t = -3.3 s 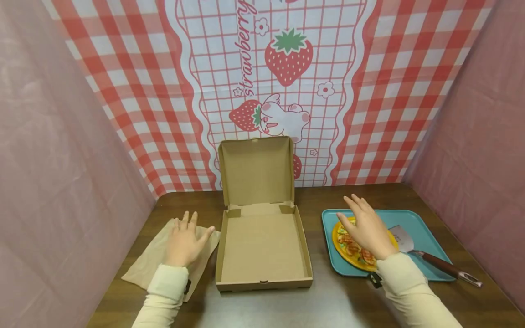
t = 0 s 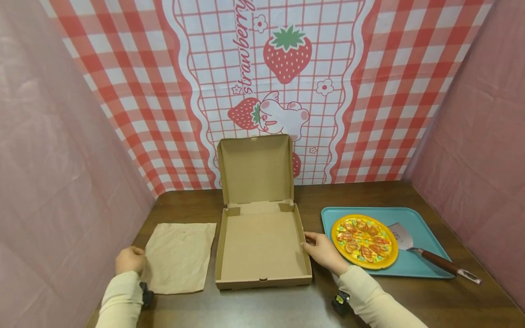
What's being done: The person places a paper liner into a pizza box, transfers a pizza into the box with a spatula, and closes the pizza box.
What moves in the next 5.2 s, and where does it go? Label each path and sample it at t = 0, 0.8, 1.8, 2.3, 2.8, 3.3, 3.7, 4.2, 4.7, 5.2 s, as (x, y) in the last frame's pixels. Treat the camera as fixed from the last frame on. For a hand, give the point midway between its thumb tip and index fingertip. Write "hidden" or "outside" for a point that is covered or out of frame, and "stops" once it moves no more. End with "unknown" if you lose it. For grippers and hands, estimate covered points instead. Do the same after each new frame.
brown paper liner: (175, 257) (169, 256) (168, 228) (195, 216) (229, 220) (247, 230) (254, 235) (259, 239) (260, 244) (261, 246)
left hand: (149, 253) (139, 253) (137, 234) (164, 222) (198, 221) (216, 229) (224, 233) (230, 235) stops

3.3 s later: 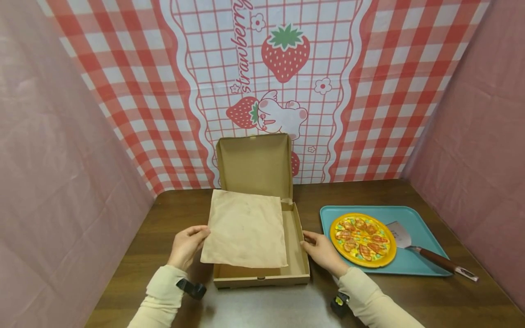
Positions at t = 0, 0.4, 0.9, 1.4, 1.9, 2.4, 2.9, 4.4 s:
brown paper liner: (245, 229) (252, 234) (258, 238) (258, 243) stops
left hand: (215, 229) (223, 232) (229, 234) (229, 237) (230, 238) (232, 241) (233, 242) (243, 235)

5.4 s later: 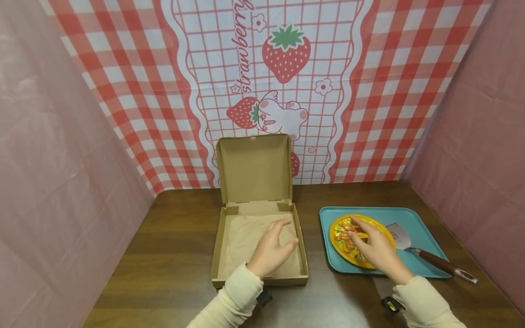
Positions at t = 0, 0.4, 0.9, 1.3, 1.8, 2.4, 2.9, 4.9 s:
metal spatula with wooden handle: (422, 254) (422, 254) (422, 254) (422, 254) (423, 254) (423, 254) (425, 250) (443, 257)
left hand: (299, 228) (327, 233) (343, 244) (343, 248) (337, 250) stops
right hand: (352, 223) (389, 225) (419, 241) (429, 254) (437, 258) (436, 259) (441, 253) (464, 259)

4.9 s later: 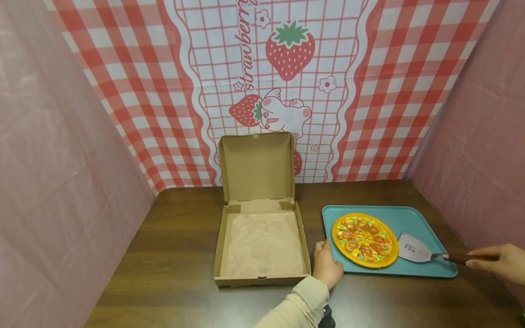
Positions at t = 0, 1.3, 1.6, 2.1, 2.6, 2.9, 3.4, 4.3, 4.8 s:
toy pizza: (365, 241) (359, 239) (359, 239) (359, 239) (358, 238) (358, 238) (358, 236) (361, 230) (366, 219)
metal spatula with wooden handle: (447, 257) (419, 252) (415, 252) (408, 250) (403, 249) (399, 247) (397, 247) (405, 244) (410, 234)
right hand: (468, 258) (439, 254) (434, 252) (426, 251) (420, 248) (416, 249) (413, 249) (423, 246) (428, 236)

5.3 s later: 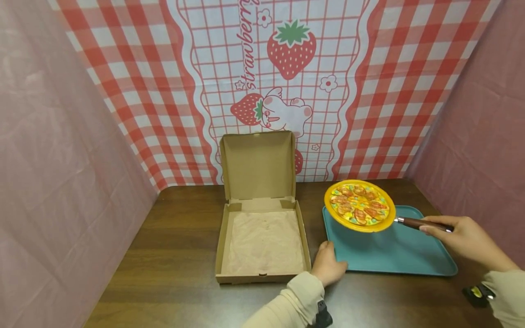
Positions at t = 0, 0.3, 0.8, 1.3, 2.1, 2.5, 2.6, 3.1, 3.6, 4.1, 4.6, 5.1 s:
toy pizza: (359, 206) (351, 199) (330, 194) (302, 197) (274, 213) (269, 222) (268, 223) (263, 235) (263, 242) stops
metal spatula with wooden handle: (404, 221) (395, 213) (372, 208) (343, 207) (313, 217) (307, 224) (306, 225) (299, 233) (298, 237) stops
left hand: (343, 249) (342, 242) (296, 230) (235, 221) (225, 233) stops
right hand: (424, 222) (415, 215) (389, 210) (358, 208) (327, 217) (321, 224) (320, 225) (313, 233) (311, 237) stops

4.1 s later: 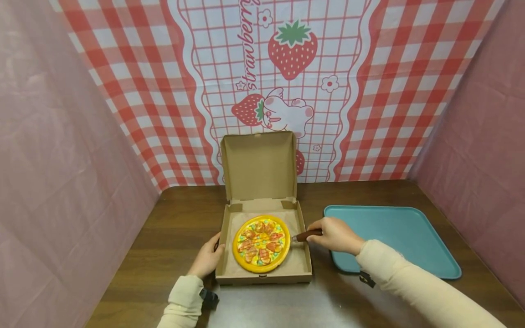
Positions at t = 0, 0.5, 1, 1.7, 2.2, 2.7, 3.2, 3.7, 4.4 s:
metal spatula with wooden handle: (297, 238) (297, 238) (297, 237) (298, 235) (302, 232) (304, 228) (307, 224) (307, 222) (310, 218)
right hand: (311, 237) (310, 238) (311, 238) (313, 234) (315, 231) (319, 228) (321, 224) (322, 223) (324, 220)

